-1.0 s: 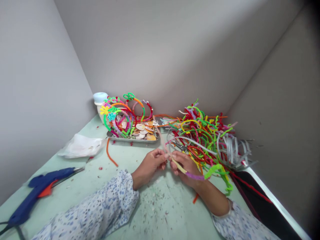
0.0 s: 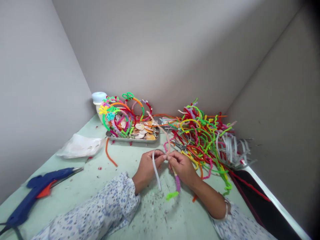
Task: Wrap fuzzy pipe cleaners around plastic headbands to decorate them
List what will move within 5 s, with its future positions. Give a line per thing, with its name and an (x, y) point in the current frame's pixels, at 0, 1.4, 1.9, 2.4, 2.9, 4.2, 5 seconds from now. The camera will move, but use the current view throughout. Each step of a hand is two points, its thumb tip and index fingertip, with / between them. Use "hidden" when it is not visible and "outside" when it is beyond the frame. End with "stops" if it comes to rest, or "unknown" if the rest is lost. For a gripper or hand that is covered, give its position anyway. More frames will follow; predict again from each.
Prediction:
pale peach pipe cleaner: (164, 132) (169, 130) (165, 130) (164, 131) (164, 131) (146, 144) (152, 134)

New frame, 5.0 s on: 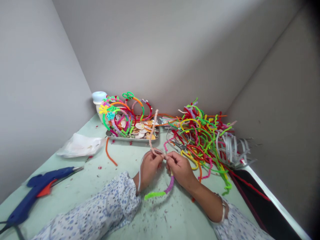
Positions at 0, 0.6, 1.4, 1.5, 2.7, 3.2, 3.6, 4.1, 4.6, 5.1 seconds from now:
white headband partly wrapped in green, purple and yellow: (170, 169) (172, 168) (172, 167) (173, 168) (177, 157) (174, 163) (172, 169) (171, 169) (173, 167) (172, 164)
pale peach pipe cleaner: (151, 134) (168, 133) (175, 135) (178, 136) (173, 149) (143, 141) (143, 141) (136, 140) stops
left hand: (164, 155)/(164, 160) (165, 156)/(163, 157) (166, 156)/(163, 157) (167, 157)/(165, 158) (168, 156)/(164, 160) (173, 158)/(171, 155) (166, 154)/(166, 158) stops
right hand: (167, 156)/(166, 162) (168, 156)/(167, 162) (168, 156)/(167, 163) (167, 156)/(167, 163) (175, 148)/(173, 154) (171, 151)/(170, 157) (169, 154)/(167, 162) (168, 155)/(167, 159) stops

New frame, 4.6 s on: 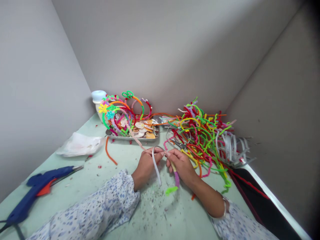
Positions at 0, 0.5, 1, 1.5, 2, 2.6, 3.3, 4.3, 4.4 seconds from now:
pale peach pipe cleaner: (135, 139) (136, 139) (135, 142) (137, 148) (136, 153) (152, 141) (161, 139) (163, 134) (163, 133)
left hand: (165, 153)/(164, 156) (164, 154)/(165, 156) (166, 154)/(165, 158) (168, 156)/(167, 159) (169, 159)/(169, 161) (168, 153)/(166, 154) (168, 154)/(166, 157) stops
right hand: (168, 152)/(168, 159) (168, 153)/(168, 158) (168, 154)/(170, 160) (170, 156)/(170, 162) (172, 161)/(174, 167) (170, 154)/(171, 159) (168, 154)/(169, 160) stops

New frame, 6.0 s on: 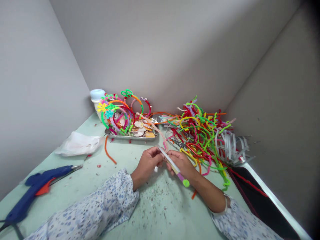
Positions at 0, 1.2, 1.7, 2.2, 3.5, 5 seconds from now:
pale peach pipe cleaner: (159, 132) (150, 137) (149, 142) (147, 142) (147, 133) (164, 135)

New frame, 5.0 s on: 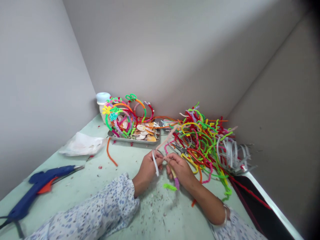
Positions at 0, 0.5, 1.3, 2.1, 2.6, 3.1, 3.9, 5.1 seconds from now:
white headband partly wrapped in green, purple and yellow: (172, 171) (173, 164) (176, 161) (170, 170) (172, 169) (171, 169) (172, 168) (175, 169)
pale peach pipe cleaner: (166, 140) (168, 136) (156, 137) (155, 142) (157, 142) (159, 142) (157, 142) (152, 162)
left hand: (164, 159)/(162, 159) (163, 159)/(161, 158) (155, 145)/(158, 148) (166, 156)/(164, 158) (167, 157)/(164, 160) (168, 158)/(165, 161) (167, 158)/(165, 161) (170, 162)/(168, 163)
right hand: (167, 158)/(165, 161) (171, 156)/(168, 157) (174, 152)/(172, 154) (168, 158)/(166, 161) (168, 158)/(167, 162) (167, 157)/(167, 162) (167, 156)/(166, 162) (171, 161)/(172, 168)

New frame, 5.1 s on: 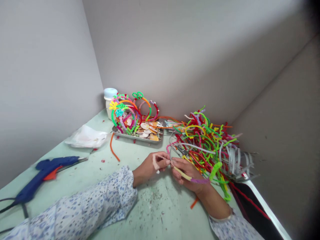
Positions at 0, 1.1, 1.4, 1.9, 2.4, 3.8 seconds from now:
pale peach pipe cleaner: (154, 160) (161, 143) (163, 141) (164, 135) stops
right hand: (173, 161)/(173, 168) (172, 158)/(173, 164) (171, 158)/(171, 165) (169, 159)/(169, 165) (170, 159)/(168, 163) (171, 161)/(169, 166)

